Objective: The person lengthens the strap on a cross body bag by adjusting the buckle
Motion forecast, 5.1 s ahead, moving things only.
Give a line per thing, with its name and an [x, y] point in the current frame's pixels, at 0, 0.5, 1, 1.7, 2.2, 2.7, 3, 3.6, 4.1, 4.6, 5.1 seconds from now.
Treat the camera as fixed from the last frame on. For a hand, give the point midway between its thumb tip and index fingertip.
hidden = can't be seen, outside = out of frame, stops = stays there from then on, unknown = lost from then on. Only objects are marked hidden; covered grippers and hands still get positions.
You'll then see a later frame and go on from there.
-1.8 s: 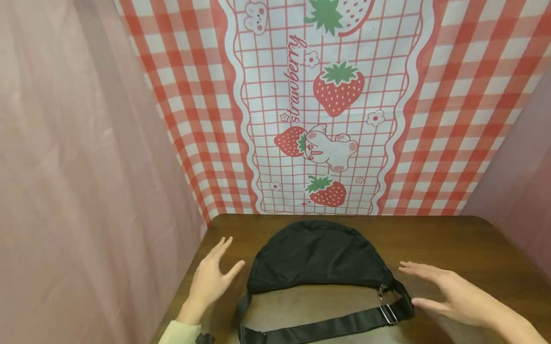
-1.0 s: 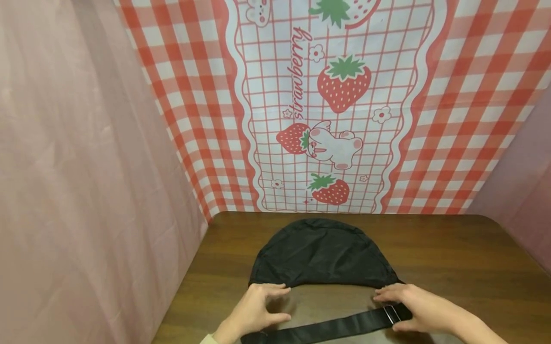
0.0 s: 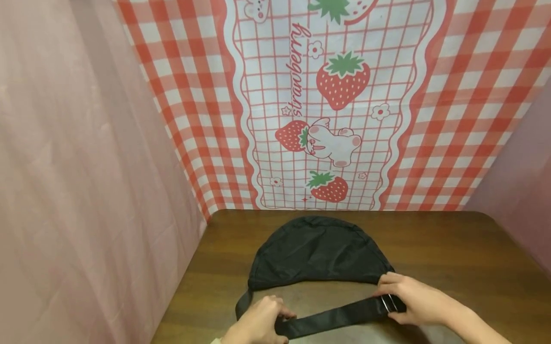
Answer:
black crossbody bag: [320, 255] [312, 253] [310, 258] [307, 258] stops
left hand: [300, 325] [338, 264] [368, 250] [360, 247] [359, 242] [359, 244] [360, 244] [359, 245] [355, 245] [359, 247] [352, 242]
right hand: [380, 304] [369, 257] [370, 249] [367, 242] [363, 240] [362, 241] [363, 242] [361, 241] [363, 237] [361, 243] [364, 234]

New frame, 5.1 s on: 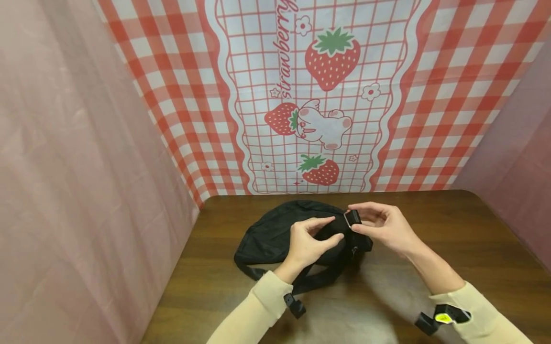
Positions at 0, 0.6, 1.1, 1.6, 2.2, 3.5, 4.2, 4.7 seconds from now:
left hand: [343, 226] [348, 226] [345, 226] [344, 230] [341, 229] [333, 221] stops
right hand: [354, 217] [348, 223] [349, 217] [349, 224] [351, 218] [342, 233] [349, 232] [341, 237]

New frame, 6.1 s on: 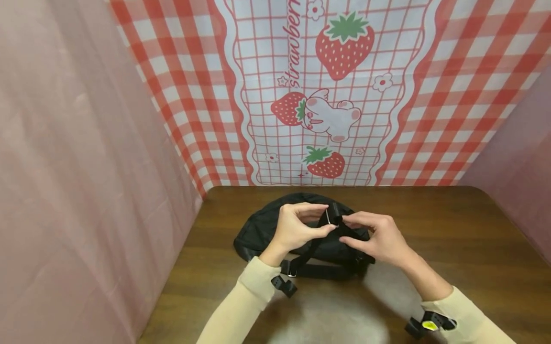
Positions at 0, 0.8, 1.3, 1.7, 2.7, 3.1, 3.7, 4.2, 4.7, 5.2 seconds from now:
left hand: [335, 216] [341, 220] [340, 223] [337, 221] [341, 227] [343, 221] [345, 224] [346, 227] [350, 223] [355, 227]
right hand: [345, 230] [344, 234] [349, 235] [353, 235] [349, 221] [349, 219] [351, 224] [348, 227] [351, 223] [356, 227]

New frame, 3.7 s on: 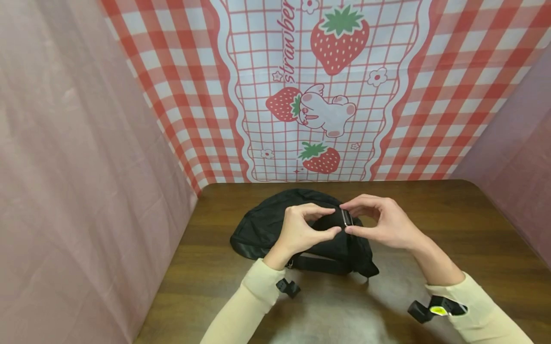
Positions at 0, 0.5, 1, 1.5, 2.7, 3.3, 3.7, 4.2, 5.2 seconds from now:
right hand: [347, 219] [344, 223] [347, 218] [352, 222] [348, 221] [351, 211] [351, 212] [353, 211] [351, 205]

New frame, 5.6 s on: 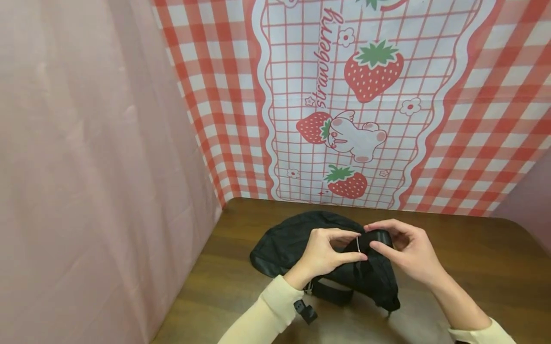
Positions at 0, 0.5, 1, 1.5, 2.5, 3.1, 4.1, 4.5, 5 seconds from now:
left hand: [368, 244] [365, 239] [359, 231] [357, 232] [359, 231] [363, 232] [352, 233] [352, 238] [350, 239]
right hand: [374, 234] [378, 231] [364, 250] [371, 253] [366, 254] [358, 250] [369, 258] [373, 248] [376, 247]

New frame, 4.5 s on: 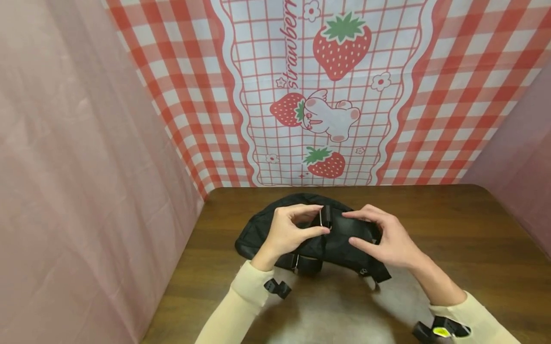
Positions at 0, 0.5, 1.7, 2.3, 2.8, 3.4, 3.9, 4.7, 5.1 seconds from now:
left hand: [330, 219] [328, 221] [329, 219] [338, 221] [335, 219] [334, 215] [340, 216] [337, 220] [342, 222]
right hand: [350, 227] [353, 226] [339, 231] [342, 221] [345, 208] [348, 212] [345, 212] [345, 217] [346, 222]

